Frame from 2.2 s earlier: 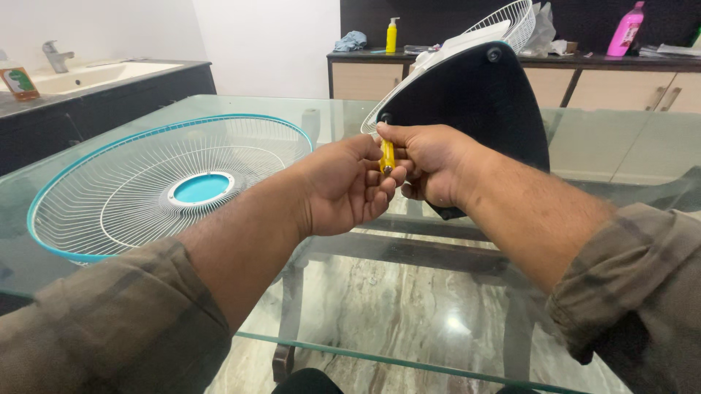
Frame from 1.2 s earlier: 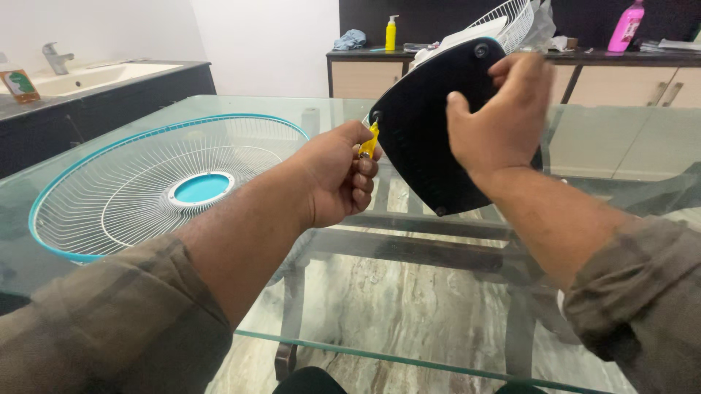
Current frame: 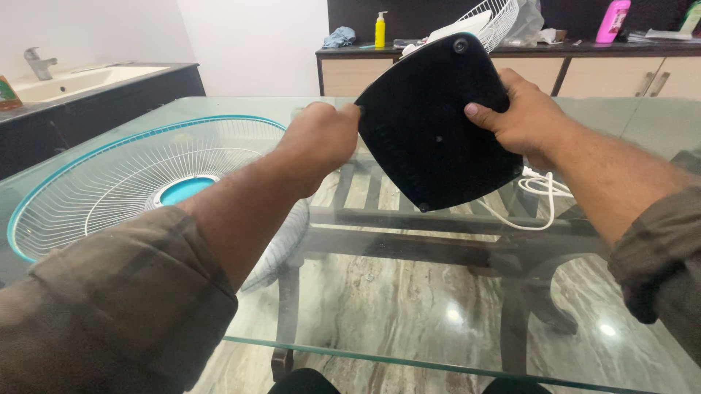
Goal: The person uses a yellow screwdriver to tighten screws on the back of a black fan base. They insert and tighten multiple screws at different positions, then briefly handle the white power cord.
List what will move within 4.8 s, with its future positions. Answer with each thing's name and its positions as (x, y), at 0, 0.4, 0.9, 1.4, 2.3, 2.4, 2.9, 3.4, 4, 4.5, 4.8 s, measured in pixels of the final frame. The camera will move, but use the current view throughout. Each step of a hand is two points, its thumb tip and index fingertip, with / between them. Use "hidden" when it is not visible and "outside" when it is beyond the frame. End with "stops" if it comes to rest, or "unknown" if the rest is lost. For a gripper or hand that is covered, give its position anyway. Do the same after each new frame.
yellow screwdriver: hidden (345, 127) (347, 125) (349, 123) (349, 133) (351, 134) (352, 134) (354, 130) (346, 122) (339, 117) (373, 108)
table fan with black base: (439, 118) (441, 118) (443, 119) (447, 119) (447, 117) (447, 117) (447, 117) (447, 118) (443, 118) (447, 116) (457, 123)
left hand: (361, 116)/(353, 137) (346, 116)/(356, 125) (354, 127)/(345, 128) (350, 109)/(361, 123) (349, 121)/(365, 130) (355, 121)/(362, 134) (356, 124)/(355, 143) (354, 114)/(364, 121) (347, 135)/(348, 142) (344, 115)/(355, 133) (370, 102)/(380, 120)
right hand: (466, 110)/(475, 87) (468, 111)/(474, 85) (470, 115)/(477, 81) (475, 113)/(482, 87) (476, 113)/(479, 83) (476, 114)/(479, 83) (477, 115)/(482, 80) (477, 113)/(484, 79) (473, 116)/(480, 84) (491, 149)/(505, 133) (502, 161)/(512, 139)

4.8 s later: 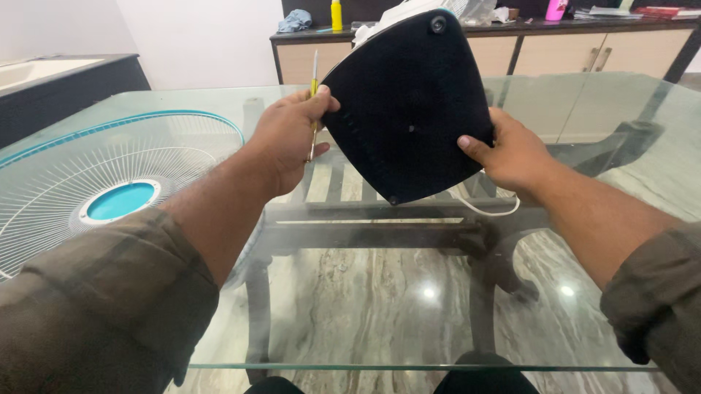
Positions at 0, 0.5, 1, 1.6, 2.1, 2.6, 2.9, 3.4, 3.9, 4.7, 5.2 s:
yellow screwdriver: (314, 93) (339, 122) (311, 192) (284, 214) stops
table fan with black base: (410, 106) (431, 99) stops
white power cord: (493, 211) (524, 175) (398, 221) (414, 215) (416, 210) (387, 204) (367, 214) (375, 219) (378, 223) stops
left hand: (324, 88)/(335, 106) (346, 129)/(356, 140) (303, 215)/(305, 196) (395, 220)/(387, 196) (372, 208)/(380, 209) (352, 207)/(355, 207) (357, 224)/(365, 213) (370, 227)/(358, 223) (369, 228)/(359, 231) (370, 228)/(364, 231) (365, 225)/(355, 226)
right hand: (461, 143)/(470, 121) (529, 193)/(540, 187) (415, 223)/(412, 228) (426, 203)/(430, 216) (499, 188)/(502, 198) (444, 169)/(443, 202) (371, 222)/(369, 202) (381, 231)/(388, 224) (378, 240)/(389, 232) stops

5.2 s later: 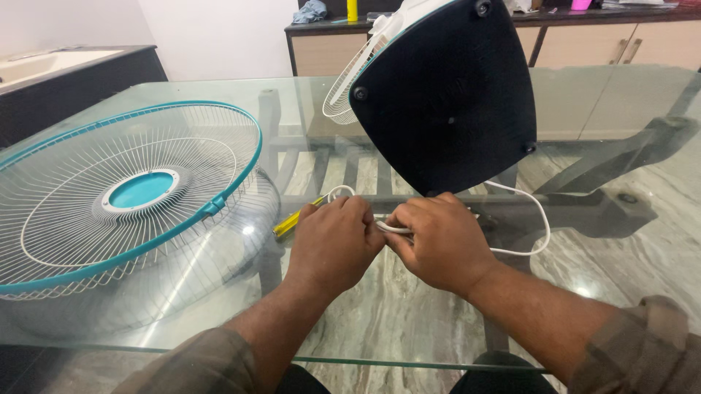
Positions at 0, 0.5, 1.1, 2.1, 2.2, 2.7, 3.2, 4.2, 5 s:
left hand: (373, 223)/(362, 225) (352, 214)/(342, 216) (371, 218)/(357, 215) (375, 222)/(371, 205) (372, 225)/(367, 207) (377, 225)/(367, 223) (356, 211)/(344, 201) (375, 216)/(353, 207) (377, 223)/(365, 212)
right hand: (384, 240)/(398, 232) (381, 242)/(398, 237) (378, 235)/(387, 214) (388, 234)/(396, 224) (389, 232)/(398, 223) (386, 234)/(403, 232) (385, 237)/(397, 229) (391, 232)/(400, 222) (391, 227)/(389, 219)

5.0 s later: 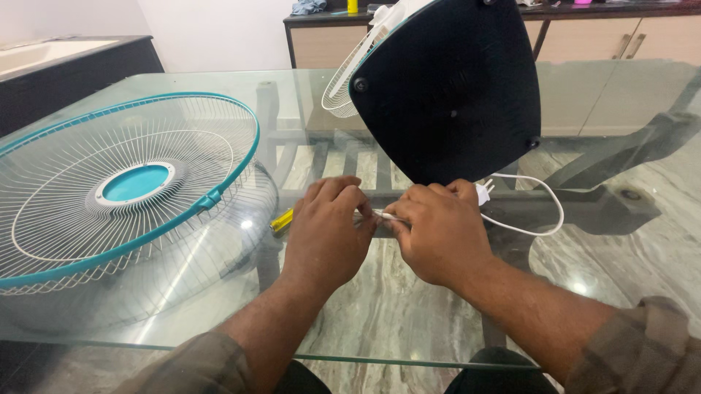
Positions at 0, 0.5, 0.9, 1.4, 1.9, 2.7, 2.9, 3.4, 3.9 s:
left hand: (377, 218)/(365, 207) (373, 224)/(365, 209) (375, 220)/(363, 219) (374, 225)/(362, 219) (350, 207)/(334, 200) (373, 217)/(365, 214) (369, 219)/(363, 218) (363, 210)/(355, 205) (383, 217)/(375, 202)
right hand: (390, 223)/(389, 214) (384, 221)/(382, 214) (389, 227)/(398, 220) (382, 229)/(390, 224) (383, 231)/(395, 226) (385, 230)/(396, 221) (384, 230)/(394, 220) (387, 224)/(396, 221) (392, 208)/(393, 200)

